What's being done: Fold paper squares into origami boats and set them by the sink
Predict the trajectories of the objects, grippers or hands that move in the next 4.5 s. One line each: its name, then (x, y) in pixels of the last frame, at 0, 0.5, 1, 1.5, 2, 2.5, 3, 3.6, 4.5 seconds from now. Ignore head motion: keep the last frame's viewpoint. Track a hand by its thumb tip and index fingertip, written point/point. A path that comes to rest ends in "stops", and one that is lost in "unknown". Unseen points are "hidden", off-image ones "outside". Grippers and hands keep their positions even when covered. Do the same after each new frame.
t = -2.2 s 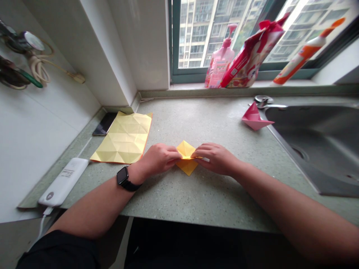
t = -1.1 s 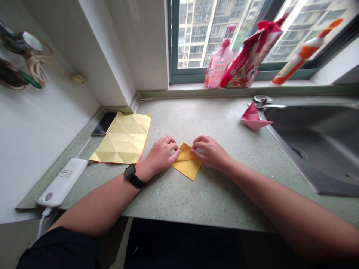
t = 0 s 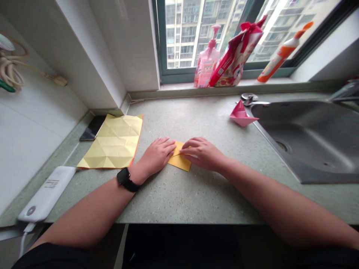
left hand: (172, 153)/(178, 148) (172, 158)/(181, 156) (169, 159)/(179, 158) (171, 156)/(181, 156) (166, 157)/(174, 159) (155, 154)/(160, 159) (175, 164)/(179, 157) (165, 157)/(165, 161) (168, 151)/(170, 145)
right hand: (184, 155)/(180, 157) (184, 158)/(178, 159) (194, 152)/(194, 156) (186, 154)/(180, 155) (184, 158)/(178, 156) (184, 157)/(178, 156) (185, 159)/(179, 159) (195, 154)/(194, 158) (189, 151)/(189, 150)

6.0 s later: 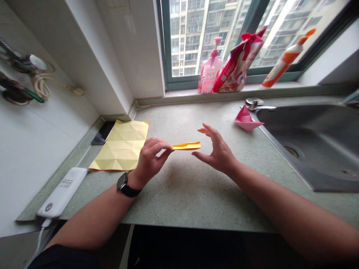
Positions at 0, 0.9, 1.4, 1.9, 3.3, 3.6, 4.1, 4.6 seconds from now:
folded golden-yellow origami paper: (186, 146) (187, 151) (184, 151) (183, 153) (185, 156) (186, 156) (187, 156) (188, 154)
left hand: (173, 149)/(172, 150) (178, 151)/(177, 147) (169, 150)/(172, 153) (173, 161)/(173, 163) (179, 157)/(182, 159) (179, 154)/(179, 157) (182, 161)/(186, 159) (183, 161)/(188, 160)
right hand: (193, 152)/(201, 123) (194, 151)/(195, 153) (195, 150)/(192, 152) (196, 158)/(193, 160) (191, 156)/(195, 160) (192, 151)/(192, 155) (189, 152)/(190, 154) (189, 152)/(186, 151)

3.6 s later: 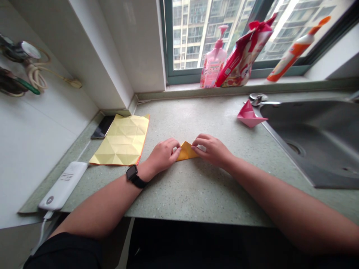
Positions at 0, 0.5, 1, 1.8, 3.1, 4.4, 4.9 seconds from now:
left hand: (180, 149)/(179, 153) (183, 157)/(187, 154) (184, 157)/(189, 155) (184, 162)/(191, 161) (185, 164)/(189, 161) (184, 169)/(190, 155) (178, 168)/(186, 157)
right hand: (192, 147)/(193, 151) (190, 147)/(191, 149) (190, 148)/(187, 146) (191, 153)/(187, 146) (194, 155)/(187, 146) (194, 155)/(187, 149) (189, 155)/(184, 146)

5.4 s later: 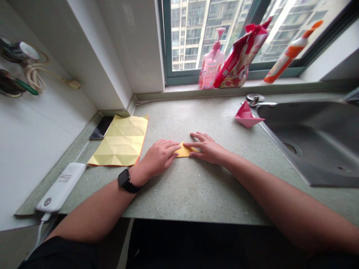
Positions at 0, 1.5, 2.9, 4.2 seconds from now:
left hand: (176, 154)/(181, 148) (176, 154)/(183, 144) (179, 151)/(180, 149) (174, 142)/(176, 142)
right hand: (188, 156)/(183, 146) (201, 149)/(195, 138) (192, 154)/(186, 149) (193, 145)/(190, 141)

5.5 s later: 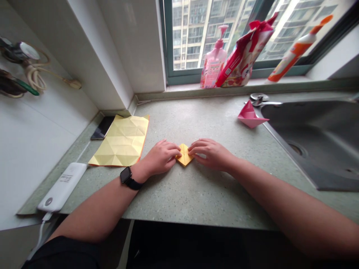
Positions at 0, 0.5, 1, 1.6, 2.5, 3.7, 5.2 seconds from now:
left hand: (176, 158)/(182, 159) (183, 159)/(184, 146) (182, 158)/(185, 144) (184, 161)/(183, 146) (178, 170)/(185, 163) (180, 168)/(186, 163) (181, 160)/(180, 147)
right hand: (193, 156)/(188, 158) (187, 159)/(182, 150) (186, 158)/(181, 146) (185, 160)/(182, 146) (186, 161)/(183, 146) (187, 158)/(185, 149) (188, 157)/(185, 149)

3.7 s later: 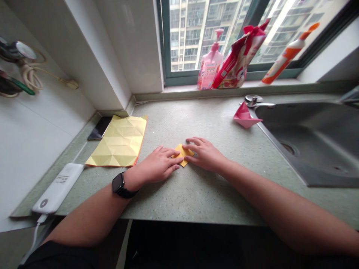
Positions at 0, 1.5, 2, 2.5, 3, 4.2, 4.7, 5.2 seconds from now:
folded golden-yellow origami paper: (182, 155) (182, 154) (182, 151) (182, 157) (184, 152) (185, 151) (186, 138) (187, 133)
left hand: (177, 167)/(184, 162) (179, 159)/(178, 147) (179, 152)/(177, 154) (178, 154)/(181, 154) (180, 156)/(181, 155) (178, 152)/(175, 154) (162, 137)/(161, 138) (159, 134)/(159, 137)
right hand: (184, 158)/(182, 149) (185, 157)/(182, 149) (189, 151)/(186, 151) (189, 156)/(187, 159) (190, 151)/(189, 155) (192, 150)/(188, 152) (206, 134)/(205, 135) (211, 127)/(210, 130)

